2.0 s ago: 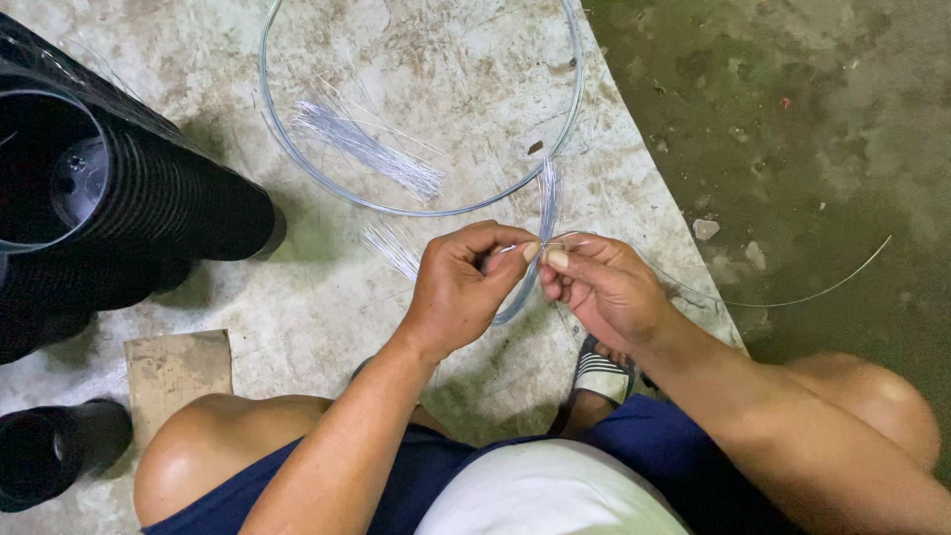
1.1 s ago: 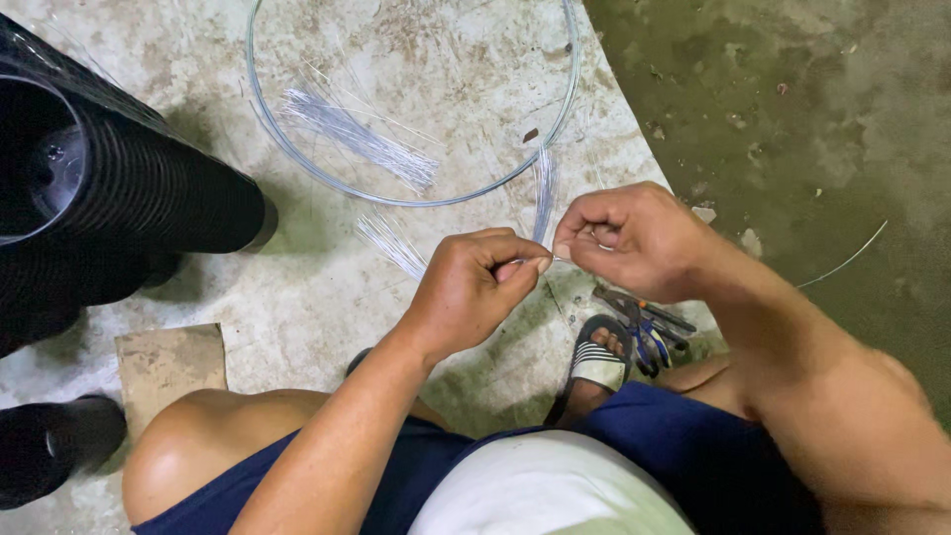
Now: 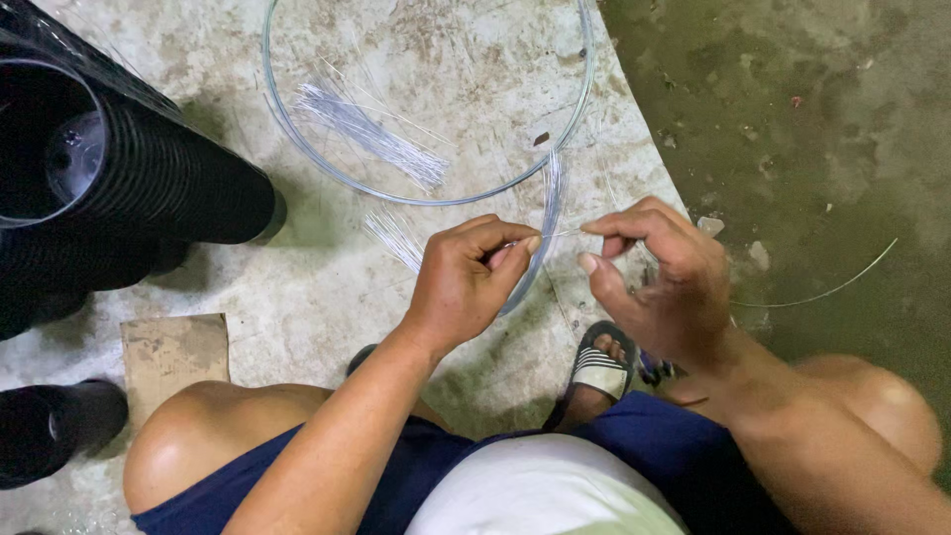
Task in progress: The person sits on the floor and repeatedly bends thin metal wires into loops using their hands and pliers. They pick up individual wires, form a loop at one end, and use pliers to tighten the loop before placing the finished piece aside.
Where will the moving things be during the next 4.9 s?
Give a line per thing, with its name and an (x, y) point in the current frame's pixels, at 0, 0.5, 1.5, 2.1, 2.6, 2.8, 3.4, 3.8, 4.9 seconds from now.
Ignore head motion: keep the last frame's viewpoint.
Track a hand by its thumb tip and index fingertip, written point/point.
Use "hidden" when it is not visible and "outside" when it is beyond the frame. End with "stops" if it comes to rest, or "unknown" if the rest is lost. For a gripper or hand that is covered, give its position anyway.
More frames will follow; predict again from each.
twisted thin wire strands with looped end: (541, 238) (548, 258) (553, 274) (582, 232) (533, 276) (522, 239) (514, 174) (513, 168) (602, 121)
pliers with blue and cream handles: (654, 364) (654, 364) (654, 364) (654, 364) (654, 364) (654, 364) (635, 325) (589, 254) (496, 239)
left hand: (532, 250)/(536, 241) (542, 262)/(539, 263) (548, 283)/(551, 269) (560, 248)/(563, 227) (531, 264)/(540, 270) (537, 258)/(546, 265) (538, 244)/(555, 247) (515, 228)/(535, 234) (545, 271)/(547, 267)
right hand: (583, 270)/(585, 241) (565, 266)/(570, 257) (580, 275)/(567, 277) (617, 250)/(613, 250) (556, 297)/(552, 282) (613, 300)/(629, 287) (630, 319)/(642, 328) (624, 253)/(617, 257) (566, 221)/(585, 192)

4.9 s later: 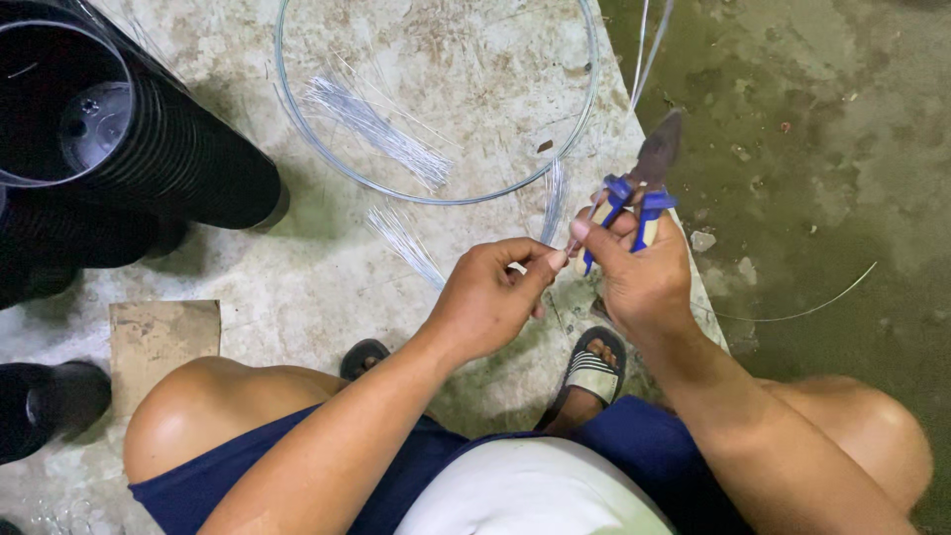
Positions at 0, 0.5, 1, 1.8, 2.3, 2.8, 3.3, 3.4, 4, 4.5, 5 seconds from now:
twisted thin wire strands with looped end: (624, 134) (629, 144) (584, 107) (594, 116) (609, 123) (635, 132) (620, 126) stops
pliers with blue and cream handles: (640, 196) (649, 183) (564, 259) (567, 258) (566, 260) (573, 257) (571, 267) stops
left hand: (561, 273)/(561, 271) (535, 257)/(535, 244) (517, 241)/(515, 227) (516, 246)/(514, 230) (517, 245)/(516, 228) (517, 238)/(517, 223) (521, 243)/(526, 255) (521, 242)/(525, 255) (522, 243)/(530, 257) (520, 245)/(535, 254) (531, 238)/(534, 237)
right hand: (581, 227)/(601, 200) (603, 211)/(615, 192) (571, 286)/(583, 276) (574, 281)/(584, 270) (576, 286)/(590, 273) (580, 288)/(590, 278) (572, 290)/(584, 282) (569, 297)/(575, 287) (563, 297)/(569, 284) (566, 295)/(575, 285) (568, 287)/(581, 279)

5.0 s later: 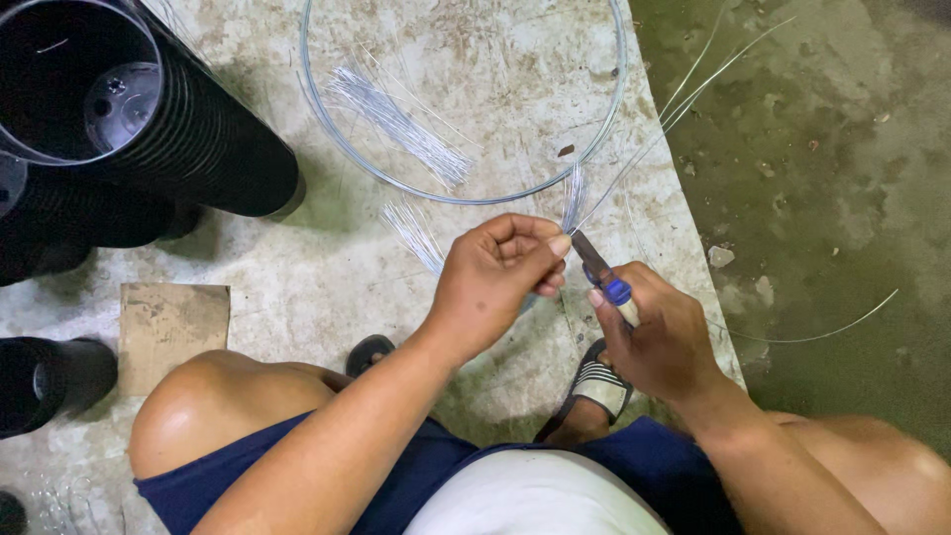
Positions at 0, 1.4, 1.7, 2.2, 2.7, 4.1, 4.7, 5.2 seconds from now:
twisted thin wire strands with looped end: (654, 138) (667, 158) (683, 160) (691, 167) (705, 168) (689, 165) (689, 170) (679, 172)
left hand: (559, 245)/(561, 244) (552, 250)/(550, 242) (554, 251)/(553, 245) (551, 250)/(560, 253) (547, 245)/(562, 262) (554, 259)/(560, 268) (556, 261)/(562, 268) (549, 264)/(551, 276)
right hand: (592, 298)/(606, 290) (581, 301)/(585, 290) (581, 301)/(592, 293) (583, 300)/(593, 293) (585, 303)/(593, 295) (594, 310)/(603, 309) (590, 309)/(596, 297) (586, 312)/(603, 320)

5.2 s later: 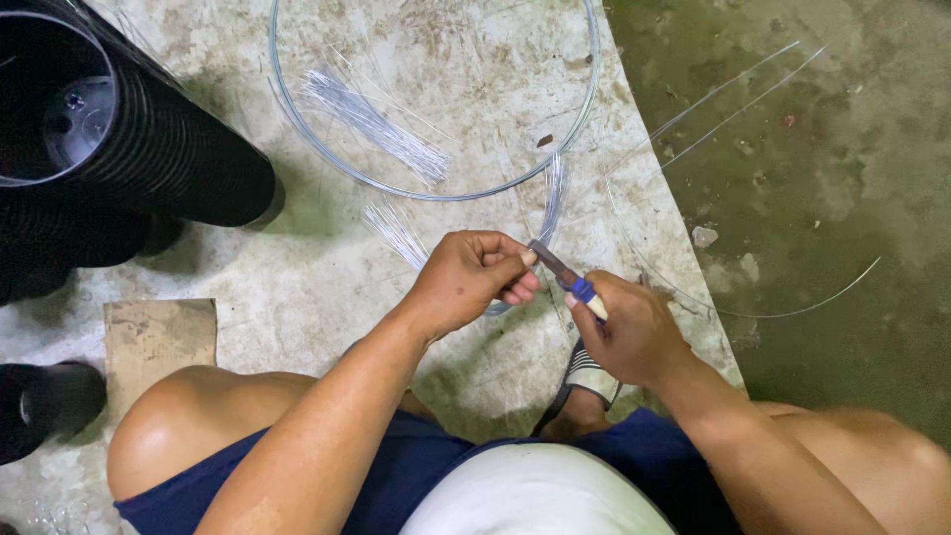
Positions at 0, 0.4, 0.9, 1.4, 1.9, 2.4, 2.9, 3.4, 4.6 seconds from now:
twisted thin wire strands with looped end: (654, 155) (629, 129) (580, 134) (562, 138) (514, 189) (460, 186) (459, 198) (470, 222) (470, 243)
pliers with blue and cream handles: (576, 285) (586, 267) (582, 325) stops
left hand: (530, 256)/(532, 267) (534, 250)/(535, 249) (539, 254)/(552, 248) (538, 260)/(551, 255) (522, 240)/(537, 240) (490, 220)/(511, 224) (423, 148)/(448, 150) (414, 145)/(438, 148) (373, 151)/(386, 146)
right hand: (569, 301)/(586, 309) (583, 284)/(599, 282) (564, 292)/(568, 293) (556, 258)/(551, 270) (535, 290)/(538, 288) (528, 290)/(535, 296) (568, 342)/(576, 344) (601, 391)/(601, 389) (578, 322)/(571, 325)

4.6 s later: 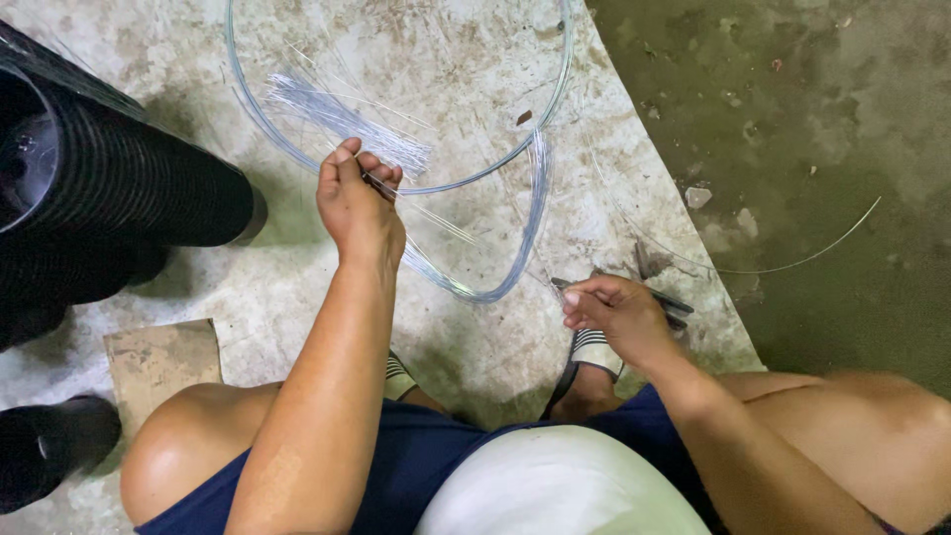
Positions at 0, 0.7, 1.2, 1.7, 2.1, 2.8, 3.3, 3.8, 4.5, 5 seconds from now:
twisted thin wire strands with looped end: (453, 230) (520, 62) hidden hidden hidden hidden hidden hidden hidden hidden
pliers with blue and cream handles: (584, 299) (584, 299) (584, 299) (581, 302) (571, 298) (601, 281) (643, 230) (659, 213) (629, 200) (623, 201)
small black plastic pot: (50, 449) (50, 449) (50, 449) (50, 449) (46, 435) (271, 286) (583, 211) (600, 232) (591, 216) (591, 216)
left hand: (343, 151)/(356, 143) (368, 140)/(330, 133) (413, 140)/(370, 102) outside (92, 444)/(62, 441) (232, 319)/(216, 314) (550, 181)/(554, 170) (567, 221)/(555, 214) (493, 288)/(488, 281) (493, 276)/(493, 277)
right hand: (572, 296)/(566, 300) (555, 121)/(555, 120) (531, 221)/(527, 215) (549, 263)/(557, 243) (565, 319)/(571, 252) (613, 295)/(616, 279) (645, 237)/(631, 239) (644, 226)/(664, 223) (621, 213)/(654, 185) (577, 223)/(577, 220)

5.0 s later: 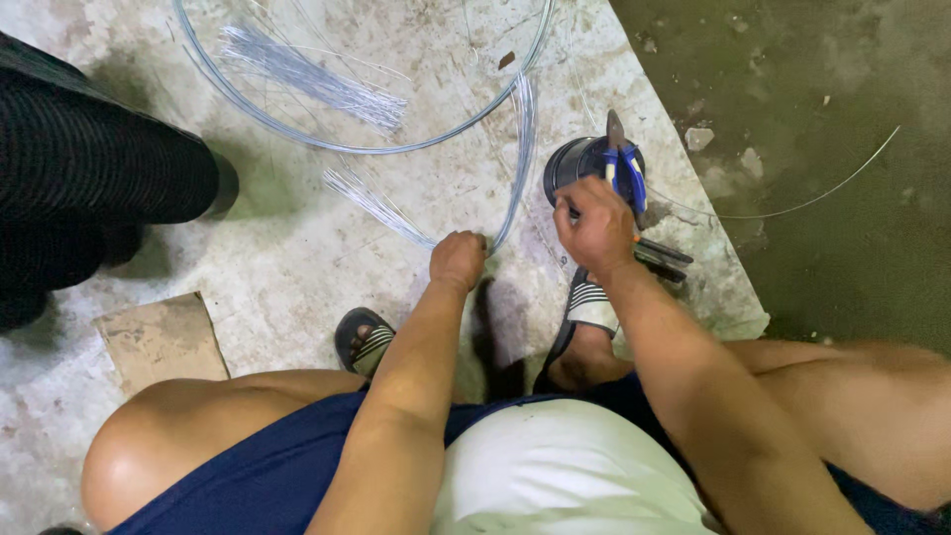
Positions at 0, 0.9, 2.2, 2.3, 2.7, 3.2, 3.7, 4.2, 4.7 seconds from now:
single thin bent wire: hidden (447, 256) (405, 218) (408, 217) (411, 214) (416, 234) (505, 183) stops
left hand: (481, 255)/(481, 255) (432, 251)/(430, 250) (284, 149)/(300, 139) (295, 149)/(311, 136) (304, 137)/(322, 117) (354, 134)/(373, 119) (493, 201)/(496, 182) stops
right hand: (561, 201)/(561, 198) (579, 175)/(575, 172) (504, 274)/(485, 234) (506, 273)/(487, 234) (500, 291)/(479, 260) (457, 322)/(446, 305) (530, 173)/(526, 143) (513, 191)/(508, 166) (513, 190)/(509, 157)

